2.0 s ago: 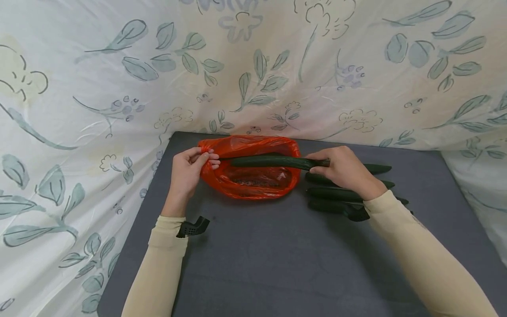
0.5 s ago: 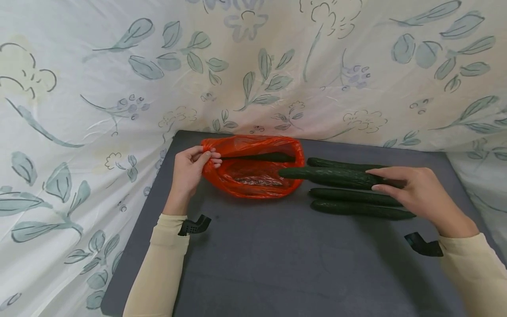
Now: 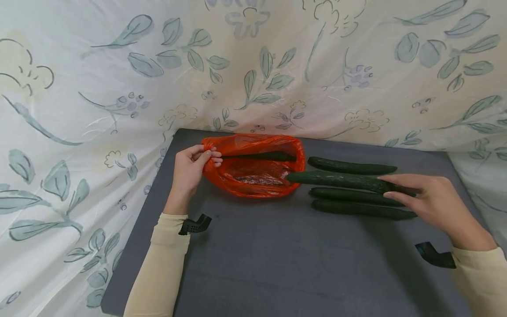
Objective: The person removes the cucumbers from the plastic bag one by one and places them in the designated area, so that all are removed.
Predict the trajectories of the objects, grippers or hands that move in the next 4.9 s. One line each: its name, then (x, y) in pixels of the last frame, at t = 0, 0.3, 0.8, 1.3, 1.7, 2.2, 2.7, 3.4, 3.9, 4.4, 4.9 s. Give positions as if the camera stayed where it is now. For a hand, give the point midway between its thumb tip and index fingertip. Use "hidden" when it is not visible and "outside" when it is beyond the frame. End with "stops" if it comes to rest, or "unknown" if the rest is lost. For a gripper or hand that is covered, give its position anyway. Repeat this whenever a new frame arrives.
green cucumber: (353, 181) (361, 192) (368, 204) (370, 213) (370, 218) (366, 221) (365, 222) (368, 217) stops
right hand: (387, 188) (396, 196) (403, 210) (402, 218) (402, 223) (400, 229) (399, 230) (396, 220) (376, 201) (351, 181) (329, 168)

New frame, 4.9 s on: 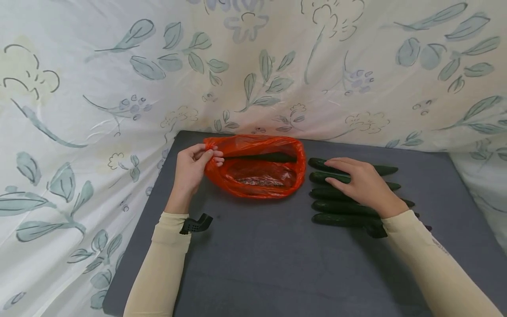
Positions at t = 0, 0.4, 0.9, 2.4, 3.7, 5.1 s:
right hand: (328, 173) (310, 165) (290, 159) (267, 161) (275, 159) (270, 163)

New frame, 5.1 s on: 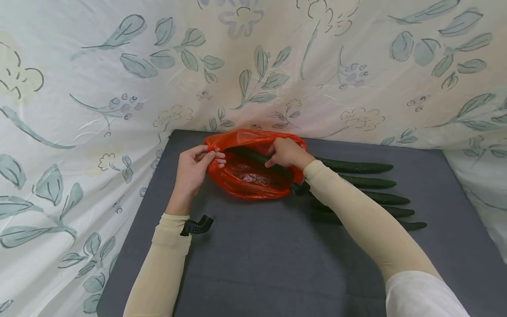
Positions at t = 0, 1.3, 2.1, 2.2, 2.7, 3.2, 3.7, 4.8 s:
green cucumber: (255, 158) (265, 161) (279, 162) (282, 163) (297, 166) (318, 174) (345, 190) (366, 227)
right hand: (267, 161) (280, 166) (305, 166) (308, 166) (325, 170) (348, 179) (375, 195) (394, 235)

